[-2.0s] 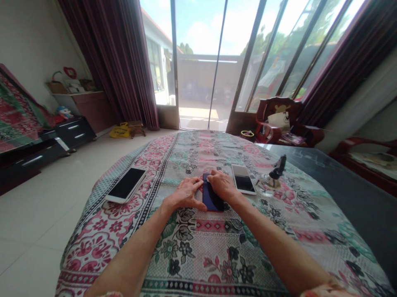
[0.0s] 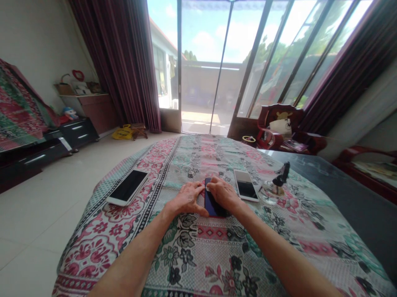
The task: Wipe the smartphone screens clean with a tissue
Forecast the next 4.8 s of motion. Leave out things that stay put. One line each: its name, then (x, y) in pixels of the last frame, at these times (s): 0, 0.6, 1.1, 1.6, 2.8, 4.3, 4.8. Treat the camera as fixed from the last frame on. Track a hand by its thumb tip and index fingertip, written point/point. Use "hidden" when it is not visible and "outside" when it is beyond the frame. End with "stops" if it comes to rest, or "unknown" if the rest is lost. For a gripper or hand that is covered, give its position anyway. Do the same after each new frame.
white tissue: (208, 187) (208, 204) hidden hidden (219, 202) (220, 209) (209, 204)
right hand: (209, 189)/(210, 194) (210, 206)/(211, 210) (208, 179)/(208, 182) (218, 177)/(219, 182) (223, 204)/(220, 208) (225, 212)/(221, 216) (214, 208)/(210, 209)

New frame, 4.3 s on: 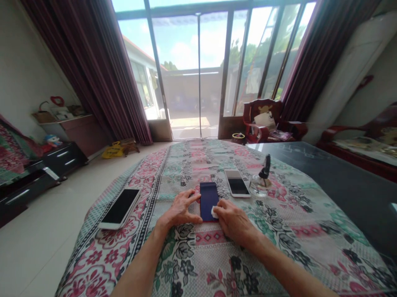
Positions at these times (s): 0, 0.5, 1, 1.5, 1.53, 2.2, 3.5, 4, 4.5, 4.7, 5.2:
white tissue: (215, 212) (204, 209) (204, 204) (212, 200) (211, 200) (211, 196) (211, 188) (213, 183) (214, 178) (218, 190) (219, 194)
right hand: (219, 214)/(217, 219) (208, 212)/(206, 214) (207, 206)/(205, 207) (216, 201)/(213, 205) (215, 201)/(212, 204) (215, 196)/(213, 201) (213, 187)/(213, 192) (204, 185)/(204, 189) (215, 180)/(213, 183) (221, 188)/(218, 191) (219, 192)/(217, 196)

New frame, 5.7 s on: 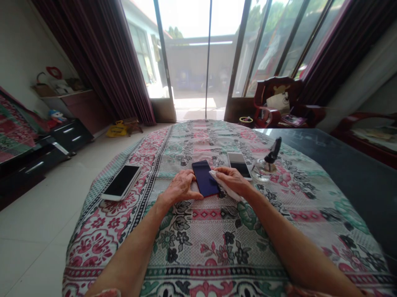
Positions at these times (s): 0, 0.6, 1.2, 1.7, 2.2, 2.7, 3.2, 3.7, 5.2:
dark blue smartphone: (205, 178) (204, 175) (204, 173) (204, 173) (205, 173) (204, 173) (203, 172) stops
white tissue: (223, 184) (218, 181) (214, 187) (212, 188) (215, 187) (216, 189) (213, 186) (211, 188) (217, 180)
left hand: (202, 198)/(197, 183) (202, 194)/(195, 178) (204, 190)/(197, 175) (205, 190)/(197, 176) (204, 190)/(198, 176) (204, 190)/(198, 177) (208, 190)/(198, 176) (204, 188)/(197, 173) (201, 192)/(218, 174)
right hand: (215, 173)/(210, 173) (216, 177)/(213, 178) (216, 186)/(214, 187) (213, 187)/(215, 191) (215, 186)/(217, 191) (218, 187)/(218, 191) (215, 185)/(215, 189) (214, 186)/(215, 191) (220, 180)/(219, 180)

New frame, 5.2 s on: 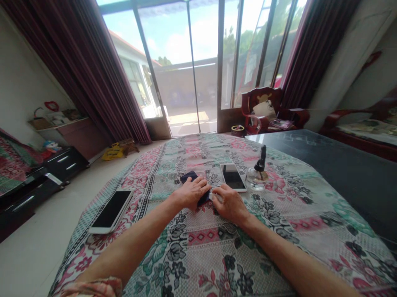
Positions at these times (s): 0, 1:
dark blue smartphone: (195, 186) (190, 197)
left hand: (196, 211)/(212, 189) (187, 211)/(199, 191)

